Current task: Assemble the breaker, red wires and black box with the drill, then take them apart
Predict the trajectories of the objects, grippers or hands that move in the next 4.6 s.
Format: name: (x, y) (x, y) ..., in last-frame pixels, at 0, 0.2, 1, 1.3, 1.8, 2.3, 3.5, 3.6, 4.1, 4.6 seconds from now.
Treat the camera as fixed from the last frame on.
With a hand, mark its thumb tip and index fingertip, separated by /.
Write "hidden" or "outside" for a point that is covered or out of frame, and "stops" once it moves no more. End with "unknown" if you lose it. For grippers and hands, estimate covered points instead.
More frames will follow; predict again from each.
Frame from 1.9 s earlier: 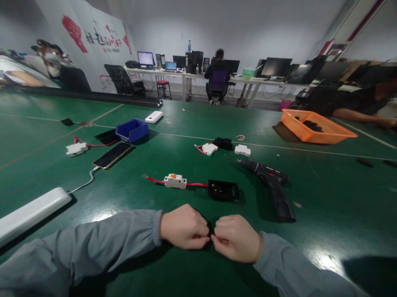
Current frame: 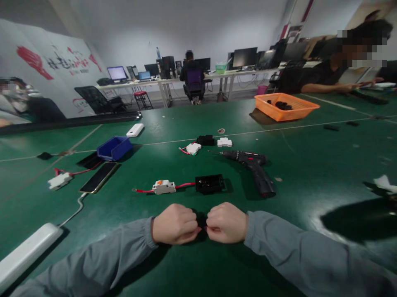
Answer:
black plastic box: (210, 184) (210, 184) (209, 185) (209, 184) (206, 180) (186, 167) (146, 160) stops
black cordless drill: (253, 165) (253, 165) (253, 165) (253, 165) (253, 165) (253, 165) (253, 165) (253, 165) (247, 159) (249, 153)
left hand: (199, 229)/(190, 230) (193, 198)/(195, 188) (193, 192)/(199, 182) (191, 189)/(199, 181) (190, 187)/(196, 179) (177, 178)/(174, 174) (150, 168)/(145, 157) (150, 169)/(146, 158) (146, 174)/(146, 158) (145, 173)/(147, 159)
right hand: (209, 229)/(218, 232) (209, 229)/(219, 232) (210, 231)/(219, 233) (210, 231)/(220, 233) (210, 230)/(220, 233) (210, 230)/(221, 233) (209, 226)/(221, 230) (213, 216)/(222, 220) (243, 176)/(245, 176) (249, 163)/(251, 166)

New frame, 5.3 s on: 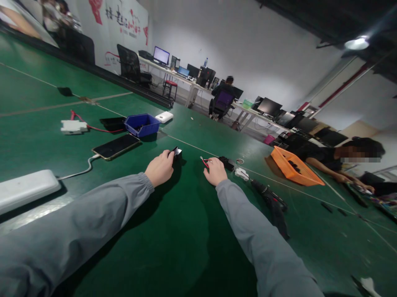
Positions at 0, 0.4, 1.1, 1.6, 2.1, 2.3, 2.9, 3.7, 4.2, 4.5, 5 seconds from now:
black plastic box: (176, 153) (175, 154) (176, 155) (176, 157) (178, 157) (177, 156) (178, 158) (178, 159) (176, 164) (178, 166) (175, 169)
short red wire: (205, 164) (206, 186) (213, 213) stops
white circuit breaker: (214, 165) (214, 165) (212, 166) (214, 178) (218, 205) stops
short red wire: hidden hidden hidden (212, 161) (212, 161) (208, 161) (210, 170) (215, 198) stops
black plastic box: (226, 163) (226, 163) (226, 163) (226, 163) (226, 163) (226, 163) (226, 163) (222, 160) (223, 164) (209, 176) (214, 196)
left hand: (170, 166)/(174, 153) (169, 164)/(171, 152) (169, 164)/(173, 150) (171, 165)/(174, 151) (168, 167)/(176, 152) (166, 167)/(175, 151) (166, 165)/(176, 152) (171, 167)/(176, 153) (172, 166)/(175, 156) (181, 169)/(181, 160) (182, 170)/(176, 166)
right hand: (207, 169)/(206, 166) (211, 189)/(210, 190) (211, 172)/(213, 162) (212, 184)/(213, 177) (210, 181)/(213, 174) (211, 164)/(212, 161) (200, 177)/(202, 177) (222, 161)/(225, 155) (220, 164)/(219, 161) (207, 178)/(203, 170) (214, 197)/(208, 187)

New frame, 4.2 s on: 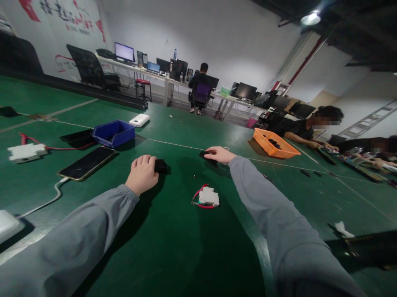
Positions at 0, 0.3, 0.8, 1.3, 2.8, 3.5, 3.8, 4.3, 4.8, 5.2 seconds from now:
white breaker with orange switch: hidden hidden hidden hidden (127, 201) (130, 203) (135, 199) (143, 191) (188, 173) (196, 169)
black plastic box: (160, 167) (162, 169) (159, 172) (158, 169) (146, 177) (146, 177) (146, 177) (154, 174) (199, 162) (215, 155)
black plastic box: (208, 156) (196, 171) (204, 189) (210, 217) stops
left hand: (155, 171)/(157, 160) (165, 171)/(164, 161) (167, 172)/(160, 169) (166, 171)/(159, 169) (122, 214)/(140, 196) (119, 218)/(144, 196) (130, 204)/(145, 193) (145, 185)/(152, 170) (193, 168)/(196, 159) (212, 160)/(214, 153)
right hand: (205, 157)/(204, 154) (193, 174)/(188, 167) (203, 191)/(196, 182) (203, 214)/(195, 193) (231, 205)/(226, 194) (228, 206)/(223, 197) (228, 206)/(223, 198) (227, 206)/(222, 198) (227, 206)/(222, 199) (227, 208)/(223, 201)

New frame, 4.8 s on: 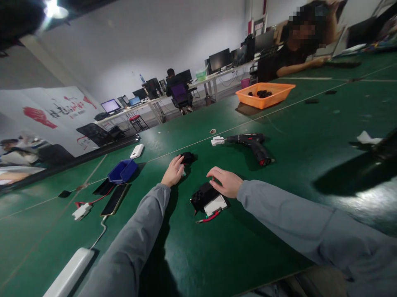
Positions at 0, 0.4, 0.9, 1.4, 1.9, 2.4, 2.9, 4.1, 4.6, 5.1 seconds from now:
white breaker with orange switch: (182, 172) (188, 164) (194, 156) stops
black plastic box: (187, 158) (200, 144) (197, 145) stops
black plastic box: (204, 196) (204, 196) (206, 196) (205, 196) (202, 188) (210, 173) (209, 173) (206, 172) (206, 172) (204, 175)
left hand: (183, 166)/(184, 157) (198, 149)/(198, 143) (185, 181)/(189, 174) (199, 214)/(198, 191) (189, 193)/(193, 188) (188, 199)/(195, 196) (187, 200)/(195, 196) (193, 197)/(194, 196) (191, 195)/(195, 193) (186, 190)/(189, 187)
right hand: (211, 182)/(206, 178) (211, 183)/(207, 179) (217, 198)/(210, 186) (214, 199)/(206, 185) (213, 185)/(214, 187) (215, 169)/(223, 176) (216, 175)/(217, 172) (215, 172)/(217, 174) (215, 172)/(218, 175) (216, 176)/(220, 179)

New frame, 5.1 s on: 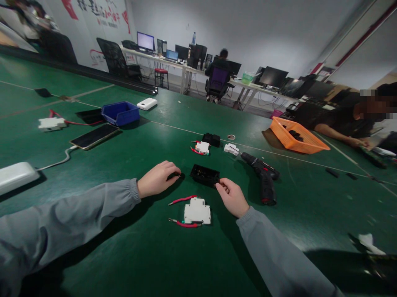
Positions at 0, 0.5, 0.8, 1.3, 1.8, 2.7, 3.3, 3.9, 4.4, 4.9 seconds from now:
short red wire: (185, 225) (185, 225) (185, 225) (185, 225) (185, 225) (166, 258) (167, 256) (167, 256) (167, 256) (173, 250)
white circuit breaker: (197, 211) (197, 211) (197, 211) (197, 211) (197, 211) (181, 234) (180, 224) (181, 213) (197, 190) (197, 190)
short red wire: (183, 199) (183, 199) (183, 199) (183, 199) (183, 199) (183, 199) (187, 205) (210, 188) (209, 187) (192, 208)
black plastic box: (205, 175) (202, 177) (203, 176) (204, 179) (218, 168) stops
left hand: (179, 177)/(182, 175) (179, 177)/(181, 176) (180, 178)/(181, 178) (180, 177)/(181, 177) (180, 180)/(184, 178) (181, 183)/(182, 183) (181, 181)/(183, 181) (169, 230)/(176, 201) (180, 189)/(173, 190) (168, 263)/(165, 254)
right hand: (216, 184)/(218, 189) (215, 185)/(217, 188) (213, 189)/(208, 181) (215, 186)/(211, 182) (212, 195)/(210, 184) (185, 254)/(183, 210) (191, 230)/(191, 211) (208, 197)/(212, 193) (212, 194)/(216, 201) (200, 218)/(203, 219)

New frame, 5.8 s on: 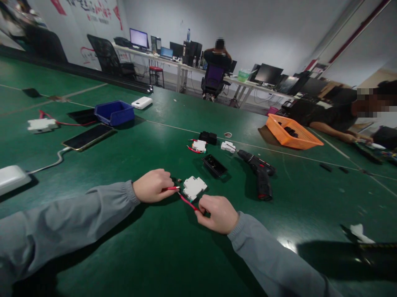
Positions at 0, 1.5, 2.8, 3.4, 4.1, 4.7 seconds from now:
white circuit breaker: (194, 188) (194, 188) (189, 195) stops
short red wire: (189, 203) (209, 183) (198, 186) (203, 183) (211, 174) (217, 172)
small brass screw: (179, 180) (179, 180) (179, 180) (199, 171) hidden hidden
left hand: (177, 189)/(168, 192) (178, 185)/(185, 179) (176, 194)/(188, 194) (176, 194)/(188, 194) (176, 194)/(188, 193) (174, 184)/(177, 187)
right hand: (198, 212)/(203, 214) (214, 193)/(217, 201) (207, 188)/(210, 195) (210, 193)/(212, 196) (219, 184)/(221, 188) (204, 200)/(202, 184)

